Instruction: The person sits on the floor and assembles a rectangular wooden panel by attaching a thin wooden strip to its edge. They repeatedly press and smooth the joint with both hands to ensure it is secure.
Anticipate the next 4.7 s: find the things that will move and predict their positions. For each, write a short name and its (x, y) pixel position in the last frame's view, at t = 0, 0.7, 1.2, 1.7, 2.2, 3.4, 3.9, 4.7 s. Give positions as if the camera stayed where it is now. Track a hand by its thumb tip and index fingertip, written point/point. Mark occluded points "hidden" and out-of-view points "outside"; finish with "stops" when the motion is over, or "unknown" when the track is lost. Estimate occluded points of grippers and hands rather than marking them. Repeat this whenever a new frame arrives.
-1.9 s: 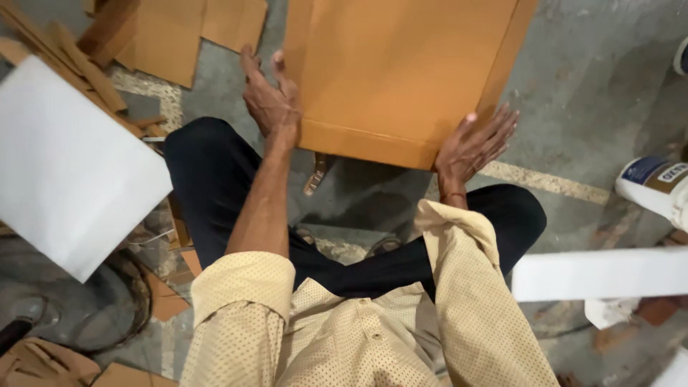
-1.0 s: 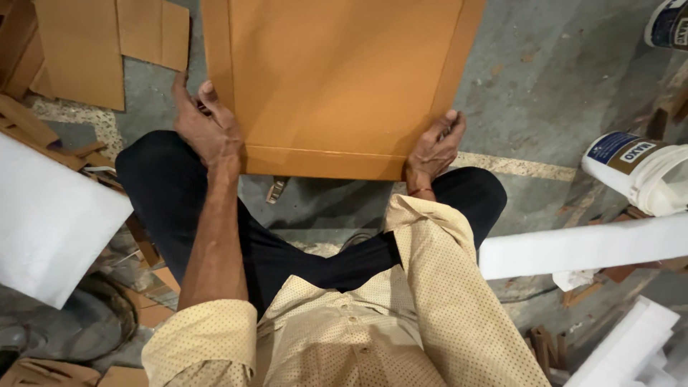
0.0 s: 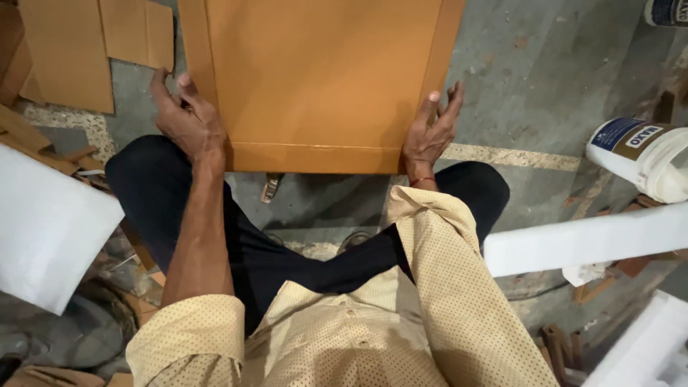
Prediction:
orange-brown rectangular panel with edge strips: (318, 75) (335, 87) (335, 87) (354, 71) (349, 74) (338, 72) stops
left hand: (186, 73)/(164, 68) (339, 126)/(299, 72) (327, 102)/(287, 62) (241, 86)/(180, 49) (203, 70)/(167, 53) (314, 154)/(323, 106) (315, 151)/(319, 103) (287, 140)/(291, 103)
right hand: (435, 95)/(460, 83) (340, 124)/(376, 93) (405, 105)/(451, 88) (453, 96)/(482, 91) (459, 101)/(459, 96) (339, 157)/(331, 105) (338, 155)/(325, 109) (354, 161)/(349, 112)

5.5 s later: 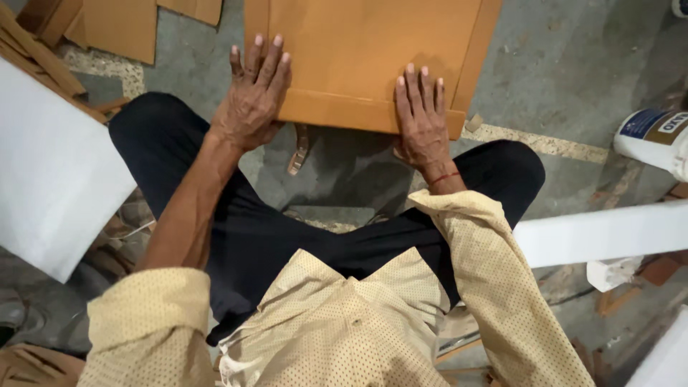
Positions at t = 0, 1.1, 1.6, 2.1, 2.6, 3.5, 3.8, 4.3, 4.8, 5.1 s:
left hand: (282, 122)/(284, 57) (261, 113)/(291, 66) (250, 116)/(288, 65) (247, 117)/(279, 59) (244, 129)/(256, 55) (277, 131)/(246, 44) (283, 124)/(255, 44) (322, 107)/(337, 61) (325, 132)/(340, 65) (328, 132)/(340, 64)
right hand: (402, 137)/(402, 80) (433, 143)/(438, 91) (451, 143)/(453, 92) (453, 150)/(457, 92) (446, 159)/(463, 98) (431, 136)/(448, 84) (425, 146)/(446, 80) (390, 128)/(385, 81) (361, 135)/(375, 77) (361, 129)/(369, 80)

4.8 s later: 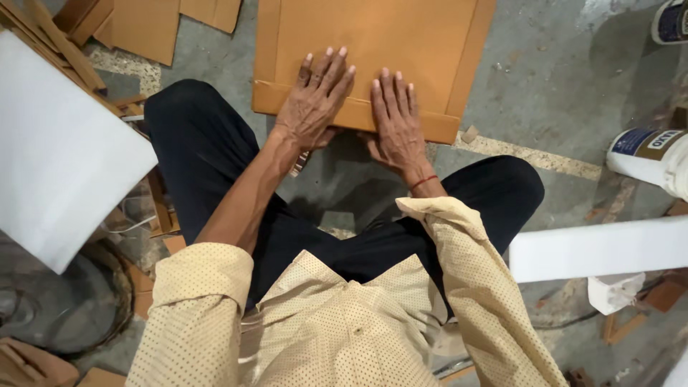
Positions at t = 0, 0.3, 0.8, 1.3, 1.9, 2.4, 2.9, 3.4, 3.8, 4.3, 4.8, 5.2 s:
left hand: (329, 133)/(347, 68) (332, 133)/(347, 67) (319, 93)/(346, 55) (282, 117)/(297, 43) (296, 75)/(288, 76) (295, 68)/(286, 61) (297, 77)/(285, 69) (296, 78)/(288, 72) (288, 88)/(282, 81) (264, 87)/(265, 78) (253, 89)/(252, 72) (254, 89)/(251, 78)
right hand: (364, 136)/(379, 79) (364, 130)/(373, 83) (349, 134)/(361, 78) (351, 118)/(344, 75) (308, 103)/(301, 53) (309, 97)/(301, 53) (303, 87)/(296, 46) (309, 102)/(303, 45) (351, 125)/(365, 60) (356, 126)/(386, 67) (425, 98)/(461, 67) (454, 101)/(495, 80)

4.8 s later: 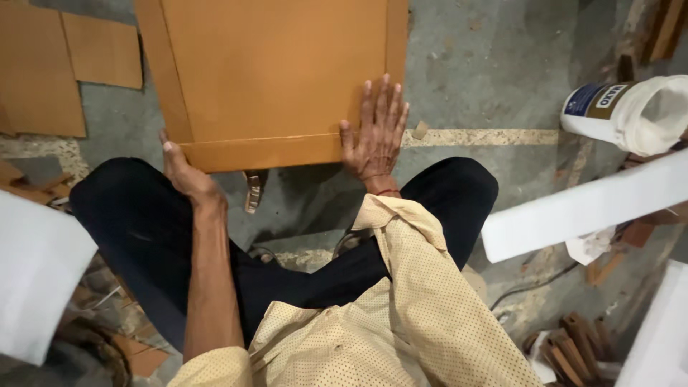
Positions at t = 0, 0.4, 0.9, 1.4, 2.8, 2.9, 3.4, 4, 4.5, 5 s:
orange-brown rectangular panel with edge strips: (282, 71) (282, 71) (286, 71) (281, 74) (255, 68) (255, 68) (255, 68) (255, 68) (270, 51) (267, 32)
left hand: (171, 146)/(169, 126) (177, 141)/(174, 128) (162, 143)/(173, 124) (164, 141)/(172, 124) (142, 125)/(144, 112) (141, 129)/(143, 116) (129, 136)/(137, 121) (135, 132)/(135, 123) (145, 98)/(132, 96) (167, 88)/(154, 88)
right hand: (345, 120)/(372, 84) (374, 118)/(410, 90) (424, 106)/(401, 117) (424, 95)/(409, 106) (202, 91)/(208, 35) (193, 108)/(198, 61) (159, 101)/(153, 55) (373, 86)/(402, 61) (373, 87)/(398, 66) (371, 79)/(400, 63)

